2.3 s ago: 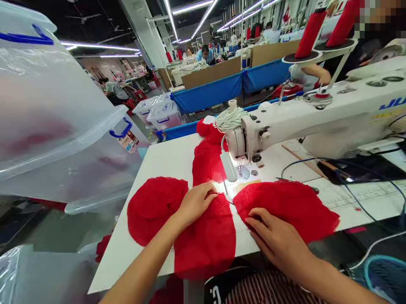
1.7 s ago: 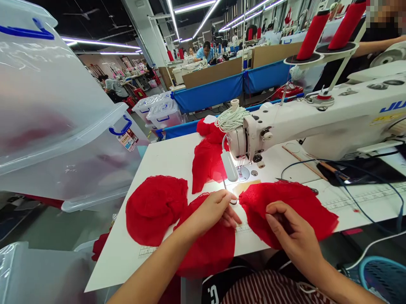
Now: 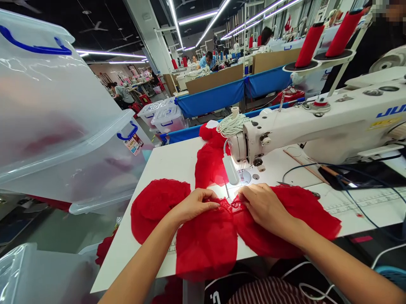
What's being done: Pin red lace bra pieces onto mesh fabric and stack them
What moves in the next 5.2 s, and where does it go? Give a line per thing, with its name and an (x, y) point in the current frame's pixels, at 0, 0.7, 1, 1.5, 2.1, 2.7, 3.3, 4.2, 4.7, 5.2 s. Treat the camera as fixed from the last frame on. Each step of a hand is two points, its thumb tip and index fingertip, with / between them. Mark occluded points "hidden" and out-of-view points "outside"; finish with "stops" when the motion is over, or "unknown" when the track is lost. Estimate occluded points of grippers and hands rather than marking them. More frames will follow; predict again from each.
red lace and mesh bra piece: (207, 241) (241, 256) (207, 275) (206, 255) (140, 163) (160, 166) stops
red lace and mesh bra piece: (157, 207) (157, 207) (157, 207) (157, 207) (157, 207) (162, 211) (128, 226) (226, 222) (226, 239) outside
red lace and mesh bra piece: (279, 225) (301, 224) stops
left hand: (223, 204)/(219, 208) (243, 255)/(244, 282) (204, 265)/(212, 272) (183, 238)/(182, 225) (145, 144)/(156, 143) (160, 207)/(156, 204) (130, 204)/(126, 216) (208, 202)/(205, 205) (201, 207)/(202, 211) outside
right hand: (250, 199)/(243, 203) (257, 249)/(258, 272) (223, 264)/(219, 287) (196, 242)/(193, 246) (201, 220)/(197, 209) (205, 224)/(196, 220) (193, 231)/(190, 210) (234, 197)/(238, 205) (243, 209)/(239, 210) (386, 256)/(352, 267)

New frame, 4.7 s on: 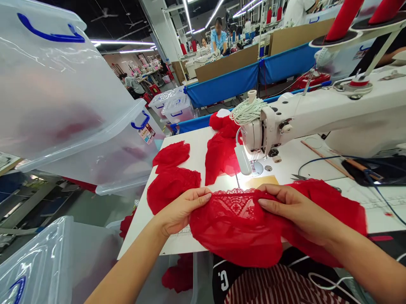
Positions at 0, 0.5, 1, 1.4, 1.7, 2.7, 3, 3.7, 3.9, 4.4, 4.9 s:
red lace and mesh bra piece: (236, 226) outside (274, 221) (272, 249) (290, 229) (290, 219) (291, 220) (288, 218) stops
red lace and mesh bra piece: (170, 187) (170, 187) (170, 187) (170, 187) (176, 193) (207, 230) (223, 228) (222, 224) (224, 225) (227, 226) (229, 226)
left hand: (211, 195)/(212, 198) outside (248, 211)/(248, 217) (242, 221)/(243, 228) (170, 178)/(170, 179) (198, 196)/(201, 190) (230, 197)/(220, 200) (232, 188)/(233, 189) (234, 188)/(234, 191) (240, 185)/(239, 189) (247, 188)/(240, 192)
right hand: (255, 198)/(250, 200) outside/(374, 265) (291, 205)/(282, 201) (268, 235)/(265, 236) (269, 195)/(256, 193) (270, 195)/(264, 196) (274, 197)/(257, 192) (273, 193)/(261, 188) (273, 192)/(260, 187) (271, 190)/(256, 184) (263, 192)/(258, 189)

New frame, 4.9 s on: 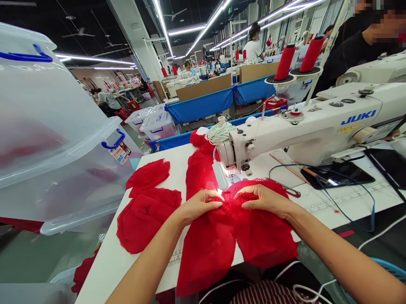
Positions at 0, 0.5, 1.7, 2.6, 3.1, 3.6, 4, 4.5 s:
red lace and mesh bra piece: (207, 247) (206, 247) (208, 244) (209, 242) (208, 240) (208, 243) (207, 251) (219, 248)
left hand: (227, 204)/(221, 209) (224, 202)/(214, 208) (230, 205)/(228, 208) (230, 201)/(223, 206) (227, 199)/(221, 204) (228, 201)/(223, 206) (228, 203)/(223, 209) (231, 207)/(235, 202)
right hand: (241, 206)/(237, 204) (239, 198)/(240, 202) (238, 201)/(241, 201) (238, 197)/(238, 199) (240, 193)/(238, 196) (240, 197)/(236, 198) (240, 200)/(235, 199) (239, 202)/(237, 199)

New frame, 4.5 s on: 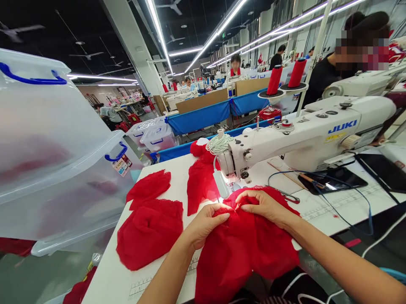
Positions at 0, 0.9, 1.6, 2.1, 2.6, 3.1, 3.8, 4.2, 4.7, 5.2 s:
red lace and mesh bra piece: (268, 236) (268, 247) (271, 251) (270, 251) (271, 250) (271, 250) (269, 243) (268, 237) (261, 212) (261, 212)
red lace and mesh bra piece: (223, 256) (232, 240) (232, 237) (232, 237) (231, 236) (230, 237) (227, 246) (232, 262) outside (183, 290)
left hand: (233, 214)/(237, 210) (238, 207)/(238, 201) (239, 206)/(238, 199) (240, 207)/(238, 205) (239, 205)/(239, 201) (238, 203)/(239, 201) (225, 206)/(230, 212) (242, 233)/(243, 234) outside (183, 273)/(184, 254)
right hand: (240, 209)/(238, 207) (239, 204)/(247, 205) (239, 203)/(243, 202) (238, 204)/(242, 203) (238, 204)/(239, 201) (238, 205)/(238, 202) (241, 205)/(238, 205) (247, 226)/(246, 221) outside/(206, 256) (181, 264)/(189, 266)

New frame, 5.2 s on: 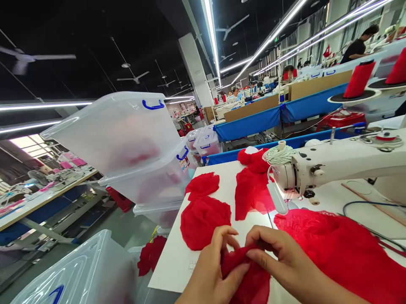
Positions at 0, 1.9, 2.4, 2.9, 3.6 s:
red lace and mesh bra piece: (247, 277) (206, 186) (205, 185) (204, 181) (208, 184)
left hand: (241, 264)/(242, 249) (206, 181)/(204, 181) (207, 174)/(202, 176) (205, 171)/(205, 170) (197, 207)/(200, 209)

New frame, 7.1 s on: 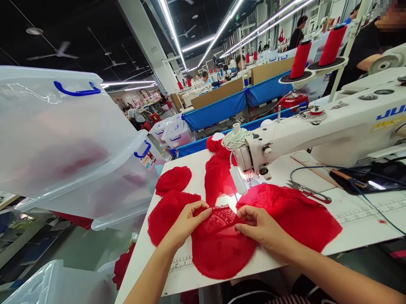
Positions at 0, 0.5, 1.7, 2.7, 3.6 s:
red lace and mesh bra piece: (222, 242) (224, 242) (295, 238) (287, 215) (287, 215)
red lace and mesh bra piece: (168, 215) (168, 215) (168, 215) (165, 219) (216, 238)
left hand: (215, 209)/(211, 217) (214, 210)/(213, 219) (254, 220)/(248, 227) (153, 195)/(150, 202) (225, 212)/(222, 214)
right hand: (233, 228)/(237, 222) (240, 222)/(241, 222) (305, 205)/(305, 209) (271, 261)/(256, 259) (238, 262)/(234, 241)

